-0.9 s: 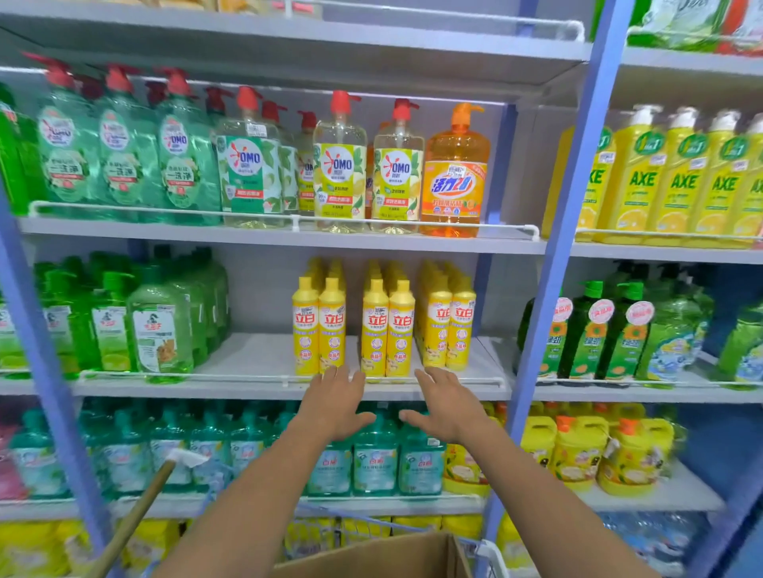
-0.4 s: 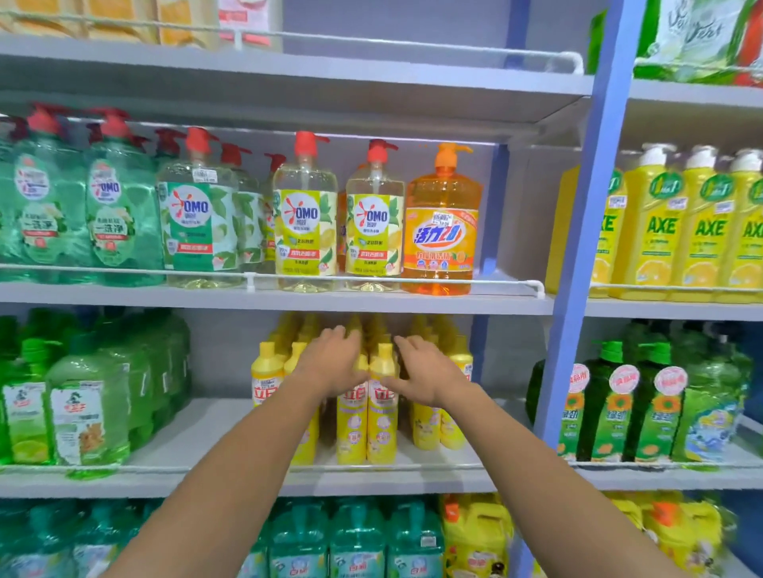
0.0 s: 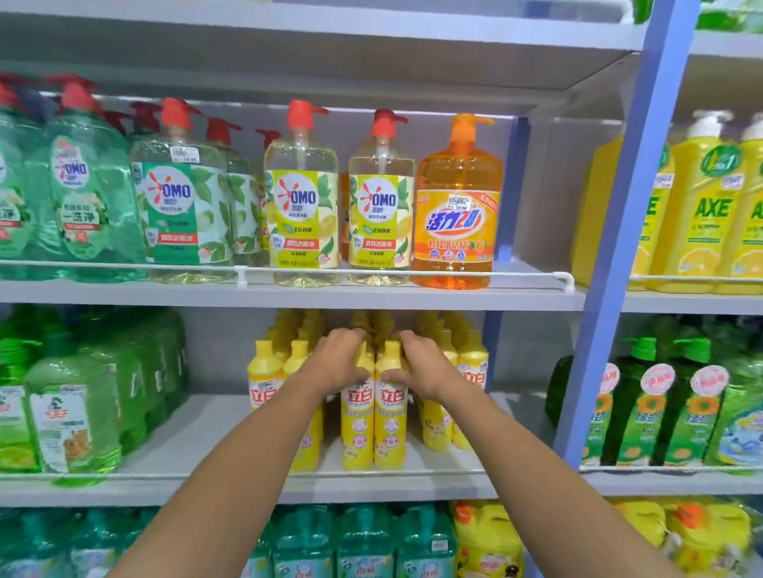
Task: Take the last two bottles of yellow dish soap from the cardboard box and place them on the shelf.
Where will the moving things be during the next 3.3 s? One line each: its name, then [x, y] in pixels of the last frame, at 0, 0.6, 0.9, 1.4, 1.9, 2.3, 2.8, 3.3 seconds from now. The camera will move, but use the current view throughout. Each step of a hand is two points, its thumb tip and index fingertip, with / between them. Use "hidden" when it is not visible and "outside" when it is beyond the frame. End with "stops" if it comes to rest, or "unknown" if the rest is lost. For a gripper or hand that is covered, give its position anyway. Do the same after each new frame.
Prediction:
left hand: [368, 372]/[362, 333] [369, 374]/[363, 336] [369, 373]/[363, 336] [367, 381]/[359, 338] [352, 499]/[339, 438] [350, 543]/[334, 470] [472, 443]/[447, 400] [469, 367]/[446, 345]
right hand: [382, 378]/[396, 339] [381, 376]/[394, 339] [381, 376]/[393, 341] [383, 376]/[396, 340] [376, 486]/[396, 429] [371, 523]/[393, 455] [475, 433]/[484, 387] [472, 363]/[484, 351]

